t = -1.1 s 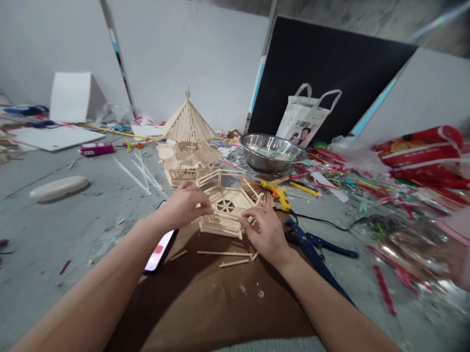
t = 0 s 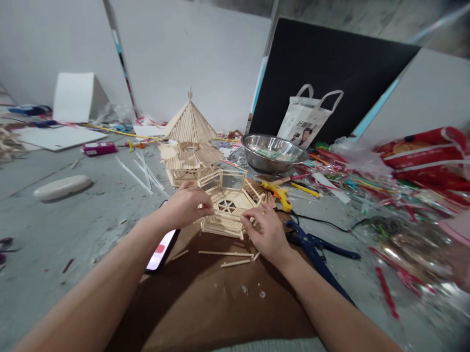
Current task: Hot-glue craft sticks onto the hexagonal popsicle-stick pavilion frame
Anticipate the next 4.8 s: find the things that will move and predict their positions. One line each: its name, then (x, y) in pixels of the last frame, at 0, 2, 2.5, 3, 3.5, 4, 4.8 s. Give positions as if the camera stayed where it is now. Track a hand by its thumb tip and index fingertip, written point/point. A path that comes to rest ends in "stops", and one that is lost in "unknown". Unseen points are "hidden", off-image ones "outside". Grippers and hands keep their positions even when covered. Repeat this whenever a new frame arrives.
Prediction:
thin wooden craft stick: (228, 215) (233, 211) (231, 200) (229, 193) stops
yellow hot glue gun: (278, 193) (289, 178) (294, 183) (285, 190) (289, 189) (284, 192) (284, 192)
left hand: (214, 211)/(210, 212) (243, 211)/(240, 222) (233, 204)/(230, 216) (227, 202)/(225, 211) (225, 202)/(224, 209) (225, 201)/(225, 205) (225, 202)/(225, 205)
right hand: (244, 220)/(243, 220) (283, 190)/(284, 189) (276, 200)/(275, 194) (269, 203)/(270, 197) (276, 201)/(278, 200) (272, 206)/(270, 197) (273, 206)/(271, 198)

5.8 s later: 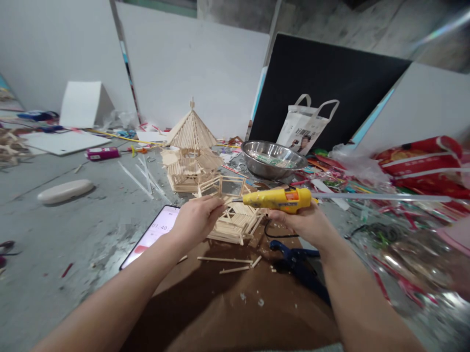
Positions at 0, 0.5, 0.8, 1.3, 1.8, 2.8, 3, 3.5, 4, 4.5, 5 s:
thin wooden craft stick: (228, 198) (227, 198) (221, 200) (208, 193) (209, 195) (207, 192) stops
yellow hot glue gun: (281, 198) (282, 198) (282, 199) (274, 207) (273, 207) (275, 205) (275, 205) (276, 205) (274, 206) (277, 204) (278, 203)
left hand: (224, 207)/(222, 210) (225, 208)/(224, 211) (226, 203)/(224, 213) (211, 187)/(211, 192) (209, 187)/(211, 190) (207, 185)/(208, 191) stops
right hand: (270, 214)/(267, 203) (270, 213)/(268, 202) (270, 215)/(269, 205) (261, 225)/(261, 214) (262, 224)/(260, 213) (262, 222)/(261, 210) (262, 221)/(261, 210) (263, 221)/(262, 210) (262, 224)/(261, 213) (264, 221)/(263, 209) (265, 219)/(265, 208)

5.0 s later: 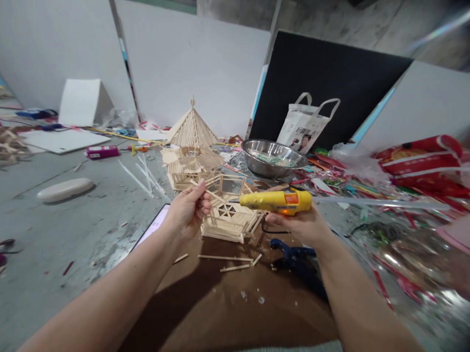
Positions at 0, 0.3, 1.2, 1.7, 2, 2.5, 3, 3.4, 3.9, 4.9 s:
thin wooden craft stick: (207, 191) (207, 191) (208, 191) (214, 198) (213, 220) (224, 226) (218, 215) stops
yellow hot glue gun: (279, 201) (278, 202) (303, 181) (275, 196) (279, 201) stops
left hand: (204, 184)/(206, 190) (205, 184)/(206, 191) (205, 183)/(206, 191) (211, 190)/(213, 196) (216, 207)/(215, 213) (227, 220)/(221, 230) (208, 228)/(204, 209) (213, 223)/(216, 201) (215, 222)/(217, 208) (219, 220)/(219, 212)
right hand: (266, 218)/(266, 206) (264, 218)/(264, 206) (295, 183)/(293, 192) (274, 191)/(277, 198) (285, 192)/(283, 195) (230, 233)/(229, 230) (232, 218)/(233, 222) (228, 217)/(230, 220) stops

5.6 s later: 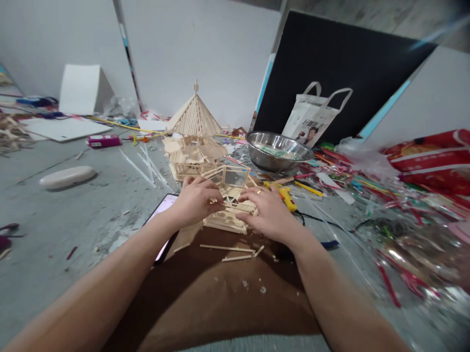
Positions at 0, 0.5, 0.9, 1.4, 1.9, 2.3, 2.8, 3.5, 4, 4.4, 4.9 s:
thin wooden craft stick: (231, 205) (233, 208) (241, 211) (242, 212) (242, 212) (242, 212) (242, 212) (228, 208) stops
left hand: (224, 207)/(220, 205) (225, 210)/(223, 205) (239, 212)/(242, 210) (237, 211)/(241, 211) (237, 210)/(240, 210) (236, 210)/(239, 210) (236, 210)/(239, 211) (233, 211)/(245, 200) (196, 173)/(204, 182) (216, 219)/(213, 224) (224, 237)/(226, 234)
right hand: (238, 214)/(239, 205) (253, 215)/(252, 213) (251, 215)/(251, 213) (251, 215)/(251, 214) (251, 215)/(252, 214) (251, 215)/(252, 214) (251, 215)/(252, 215) (253, 218)/(251, 210) (307, 186)/(303, 196) (332, 210)/(329, 211) (318, 218)/(318, 214)

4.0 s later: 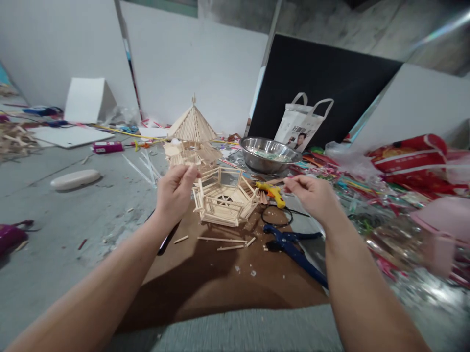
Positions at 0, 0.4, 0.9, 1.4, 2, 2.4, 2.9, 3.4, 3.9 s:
bunch of clear glue sticks: hidden hidden hidden (309, 210) (320, 182) (272, 150) (142, 162) (146, 170) (143, 175)
left hand: (194, 169)/(201, 178) (211, 210)/(209, 215) (219, 226)/(220, 225) (218, 225)/(220, 224) (220, 224)/(224, 221) (248, 227)/(250, 233) (156, 164)/(154, 167) (152, 165)/(147, 161) (199, 203)/(193, 193)
right hand: (287, 181)/(286, 190) (314, 204)/(313, 206) (306, 214)/(306, 211) (308, 202)/(307, 203) (324, 192)/(323, 197) (251, 166)/(244, 180) (259, 194)/(256, 194) (247, 214)/(241, 202) (230, 217)/(230, 211)

